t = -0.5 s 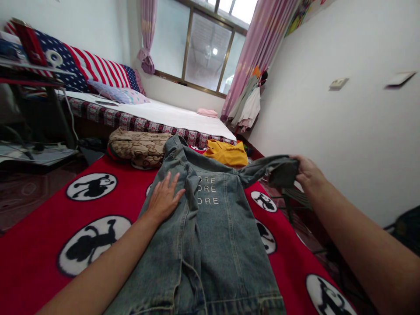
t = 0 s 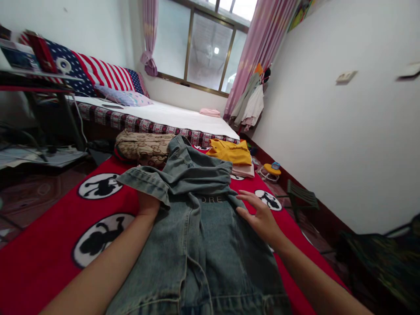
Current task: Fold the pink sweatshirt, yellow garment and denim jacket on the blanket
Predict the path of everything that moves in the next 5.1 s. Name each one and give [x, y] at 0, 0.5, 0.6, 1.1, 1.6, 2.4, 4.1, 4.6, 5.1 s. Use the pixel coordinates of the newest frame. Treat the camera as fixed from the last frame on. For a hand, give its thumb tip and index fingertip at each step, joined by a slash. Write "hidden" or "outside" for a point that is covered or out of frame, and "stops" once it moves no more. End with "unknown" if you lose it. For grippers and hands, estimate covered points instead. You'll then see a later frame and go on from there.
blue denim jacket: [200, 227] [197, 234] [198, 233] [199, 229] [200, 227] [193, 229] [187, 235] [186, 236] [181, 224]
right hand: [239, 207]/[236, 197] [251, 232]/[250, 221] [251, 232]/[250, 221] [252, 232]/[251, 223] [243, 240]/[234, 222] [256, 230]/[253, 213] unknown

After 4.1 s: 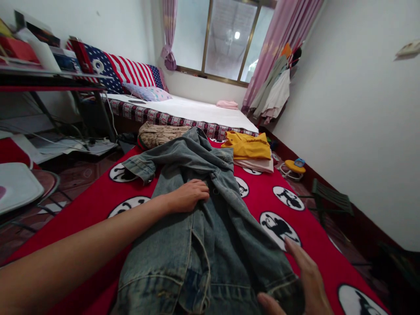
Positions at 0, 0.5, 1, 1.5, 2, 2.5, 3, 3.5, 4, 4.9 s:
blue denim jacket: [200, 223] [199, 223] [194, 211] [194, 204] [193, 202] [187, 211] [187, 214] [189, 200] [191, 195] [192, 206]
left hand: [198, 199]/[204, 206] [204, 189]/[213, 189] [212, 178]/[211, 162] [197, 172]/[199, 171] [176, 142]/[180, 146] [179, 169]/[188, 169] [194, 234]/[193, 245] [227, 219]/[226, 195] [229, 230]/[232, 206] [211, 199]/[219, 193]

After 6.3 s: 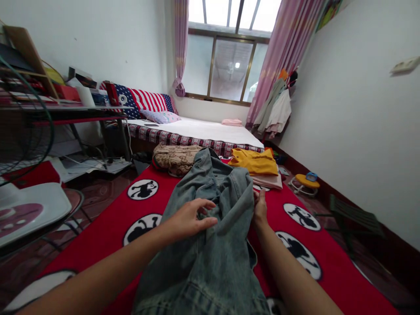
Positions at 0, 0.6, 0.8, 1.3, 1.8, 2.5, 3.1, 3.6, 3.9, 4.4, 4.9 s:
blue denim jacket: [207, 229] [216, 235] [215, 234] [216, 228] [217, 234] [213, 251] [209, 239] [209, 239] [209, 239] [208, 238] [214, 237]
folded beige patterned garment: [176, 158] [176, 158] [176, 158] [176, 158] [176, 158] [176, 158] [185, 155] [184, 155] [178, 154] [176, 150] [176, 150]
left hand: [218, 222]/[216, 209] [178, 197]/[170, 183] [182, 203]/[178, 189] [130, 172]/[137, 162] [187, 231]/[205, 235] [132, 243]/[139, 240] [175, 174]/[182, 158] [186, 165]/[193, 161] [174, 162]/[182, 159] [192, 167]/[190, 170] [189, 180]/[190, 172]
right hand: [263, 188]/[245, 188] [283, 204]/[284, 203] [274, 197]/[282, 195] [291, 208]/[291, 195] [266, 239]/[255, 242] unknown

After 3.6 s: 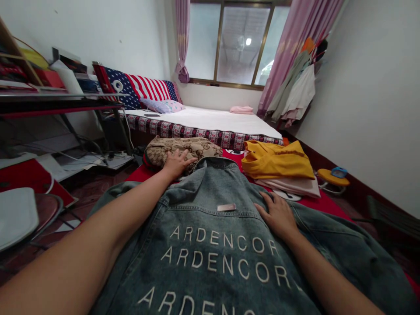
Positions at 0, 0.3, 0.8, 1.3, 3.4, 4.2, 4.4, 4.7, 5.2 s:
blue denim jacket: [217, 267] [217, 267] [216, 265] [223, 271] [210, 280] [216, 261] stops
folded beige patterned garment: [182, 152] [175, 150] [169, 147] stops
left hand: [187, 164]/[196, 159] [172, 161]/[182, 156] [193, 169]/[191, 172] [188, 191]/[190, 178] unknown
right hand: [256, 204]/[260, 194] [265, 200]/[268, 192] [266, 199]/[276, 197] [313, 214]/[306, 206] unknown

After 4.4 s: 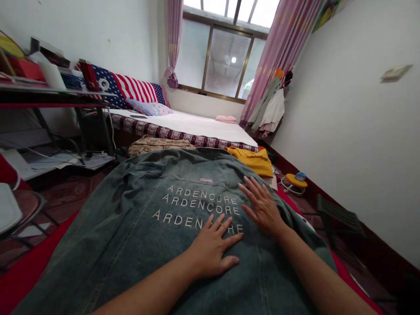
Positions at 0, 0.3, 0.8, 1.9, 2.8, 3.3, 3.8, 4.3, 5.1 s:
blue denim jacket: [194, 238] [194, 238] [194, 238] [194, 238] [194, 238] [194, 238] [194, 238] [194, 238] [202, 251]
left hand: [242, 265]/[245, 236] [243, 271]/[248, 242] [244, 268]/[247, 241] [223, 228]/[225, 213] [224, 229]/[229, 216] unknown
right hand: [249, 204]/[245, 189] [247, 184]/[248, 181] [204, 178]/[208, 173] [233, 189]/[234, 181] [177, 177]/[179, 167] unknown

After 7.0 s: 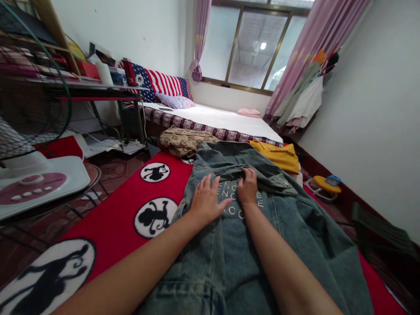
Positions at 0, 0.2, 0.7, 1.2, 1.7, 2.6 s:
left hand: [230, 201]/[220, 179] [224, 215]/[220, 191] [216, 211]/[222, 202] [216, 210]/[222, 198] [222, 200]/[221, 209] [214, 184]/[217, 192]
right hand: [243, 179]/[242, 169] [249, 181]/[260, 168] [280, 177]/[275, 171] [221, 158]/[224, 147] [218, 158]/[220, 158] [221, 293]/[190, 259]

